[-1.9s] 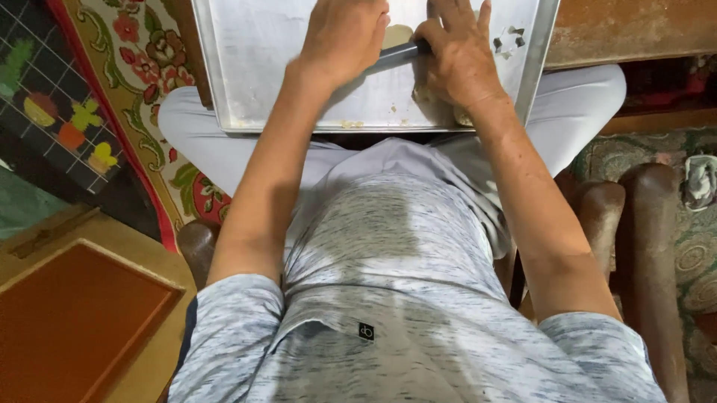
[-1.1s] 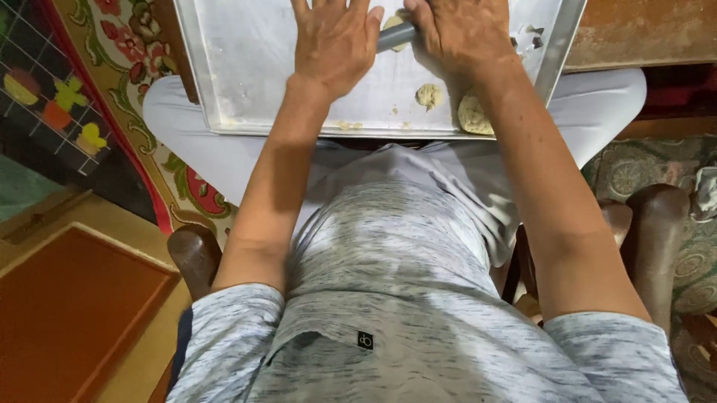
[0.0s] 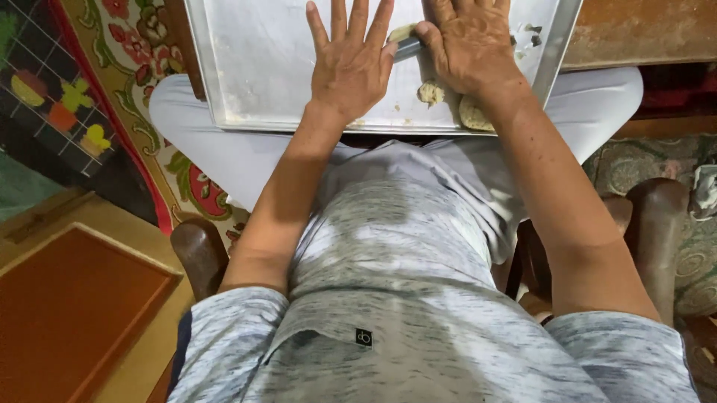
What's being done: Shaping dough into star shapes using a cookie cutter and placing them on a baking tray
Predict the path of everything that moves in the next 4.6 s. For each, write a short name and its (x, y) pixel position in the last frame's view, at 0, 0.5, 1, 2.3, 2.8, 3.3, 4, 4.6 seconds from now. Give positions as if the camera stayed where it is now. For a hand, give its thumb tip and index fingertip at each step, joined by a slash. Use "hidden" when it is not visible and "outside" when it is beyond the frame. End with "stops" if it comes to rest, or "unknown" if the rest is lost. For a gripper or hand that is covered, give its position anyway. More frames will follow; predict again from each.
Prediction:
gray pipe rolling pin: (403, 49) hidden hidden (391, 83) (394, 56) (394, 52) (403, 89) (401, 96)
metal star cookie cutter: (525, 38) (525, 38) (525, 38) (525, 38) (525, 38) (525, 38) (527, 45) (408, 60)

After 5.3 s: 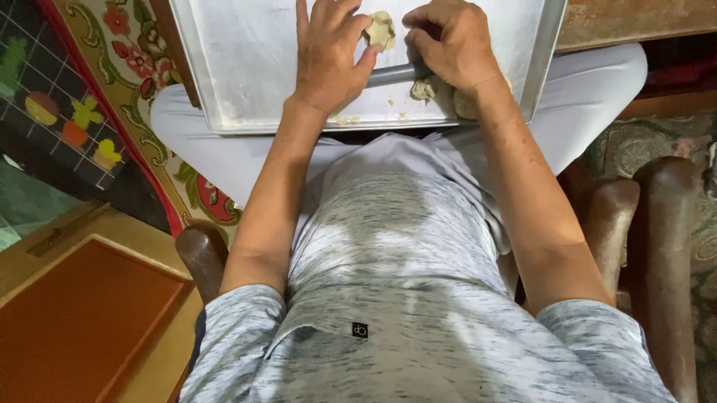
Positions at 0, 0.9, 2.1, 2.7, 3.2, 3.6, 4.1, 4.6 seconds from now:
gray pipe rolling pin: (384, 76) (384, 76) (371, 71) (361, 43) (362, 59) (362, 72) (362, 87) (368, 91)
metal star cookie cutter: (379, 32) (375, 31) outside outside outside outside outside (371, 29)
left hand: (375, 42)/(369, 31) (371, 48)/(366, 22) (374, 71)/(374, 62) (374, 49)/(382, 1) unknown
right hand: (416, 34)/(410, 19) (409, 42)/(402, 18) outside outside outside outside (416, 23)/outside (399, 44)/(389, 10)

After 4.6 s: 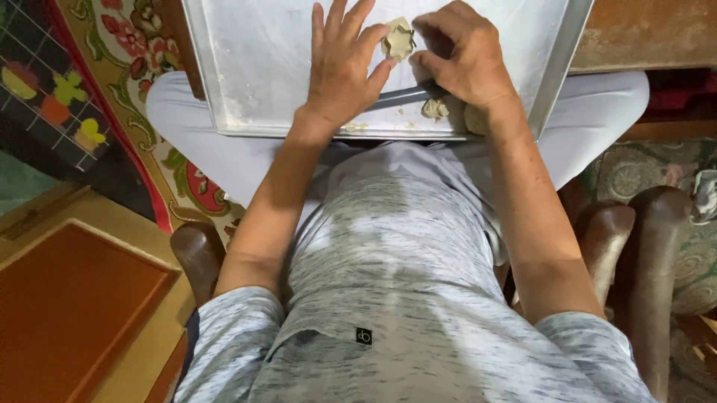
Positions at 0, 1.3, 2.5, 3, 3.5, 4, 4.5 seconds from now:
metal star cookie cutter: (399, 41) (393, 43) (411, 32) (419, 39) stops
left hand: (393, 54)/(387, 29) (382, 58)/(380, 43) (394, 50)/(384, 32) (350, 41)/(356, 19) (348, 29)/outside (354, 30)/outside (326, 18)/outside
right hand: (423, 57)/(418, 22) (420, 48)/(415, 24) (427, 42)/(414, 17) outside (356, 4)/outside (359, 5)/outside outside

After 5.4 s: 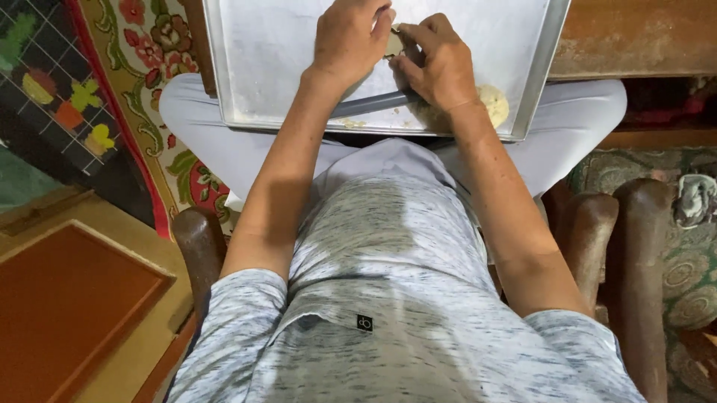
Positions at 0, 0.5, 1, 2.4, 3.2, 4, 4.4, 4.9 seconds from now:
metal star cookie cutter: (394, 44) (392, 50) (389, 57) (402, 34) (400, 44) (416, 65) (425, 79) (432, 70)
flat piece of dough: (393, 45) hidden hidden (402, 33) (401, 43) (417, 62) (428, 73) (433, 63)
right hand: (399, 64)/(400, 28) (493, 1)/outside (460, 34)/(461, 14) (419, 73)/(423, 75) (418, 58)/(421, 38) (414, 91)/(436, 48) (430, 94)/(431, 59) (448, 77)/(447, 55)

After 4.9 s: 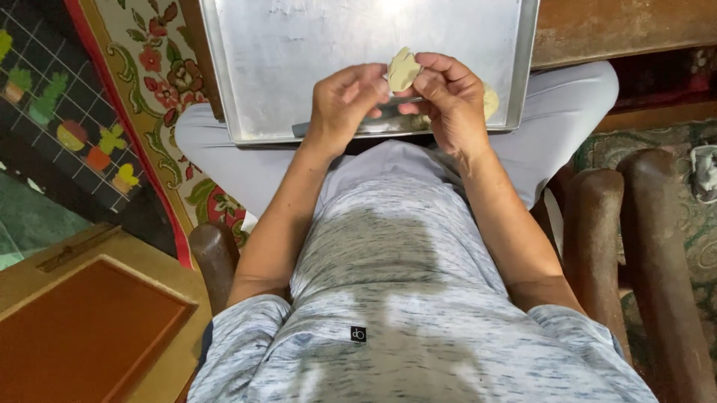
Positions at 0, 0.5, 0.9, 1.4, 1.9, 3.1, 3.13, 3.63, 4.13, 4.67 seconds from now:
metal star cookie cutter: (406, 76) (399, 85) (398, 84) (401, 88) (412, 83) (415, 91) (415, 91) (417, 81) (503, 53) (496, 40)
flat piece of dough: (402, 71) (397, 78) (395, 76) (399, 81) (410, 81) (408, 86) (408, 87) (395, 83) (344, 38) (336, 35)
left hand: (384, 93)/(376, 89) (385, 93)/(386, 70) (383, 91)/(385, 77) (383, 86)/(380, 79) (379, 82)/(383, 70) (406, 106)/(404, 73) (406, 108)/(404, 72) (384, 97)/(391, 62) (310, 50)/(297, 18) (326, 43)/(326, 29)
right hand: (421, 81)/(417, 60) (419, 85)/(416, 74) (417, 85)/(414, 75) (421, 87)/(419, 80) (427, 85)/(426, 79) (429, 98)/(429, 62) (429, 98)/(429, 61) (422, 99)/(429, 65) (502, 70)/(520, 43) (492, 51)/(496, 30)

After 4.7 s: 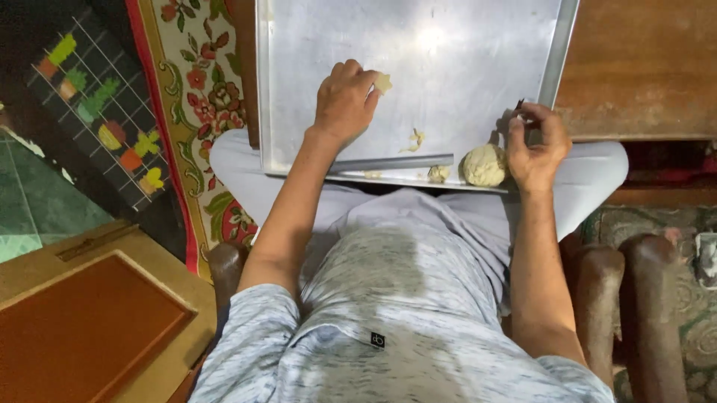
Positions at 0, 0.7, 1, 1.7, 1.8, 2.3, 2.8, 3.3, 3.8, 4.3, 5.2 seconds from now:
metal star cookie cutter: (523, 111) (521, 106) (519, 106) (517, 109) (518, 108) (531, 108) (492, 102) stops
flat piece of dough: (382, 83) hidden hidden outside outside hidden hidden hidden hidden hidden hidden
small lump of dough: (438, 174) (438, 174) (438, 174) (438, 174) (438, 174) (438, 174) (438, 174) (438, 174) (438, 174) (453, 158) (450, 146)
thin dough scrap: (414, 141) (414, 141) (414, 141) (414, 141) (414, 141) (414, 141) (428, 131) (442, 121) (482, 116) (542, 122) (519, 136)
right hand: (519, 120)/(525, 103) (514, 119)/(523, 102) (515, 124)/(526, 103) (514, 125)/(525, 104) (514, 125)/(525, 103) (522, 113)/(534, 100) (497, 113)/(493, 99) (488, 118)/(492, 102) (487, 117)/(489, 108) (534, 128)/(536, 125) (520, 137)/(513, 131)

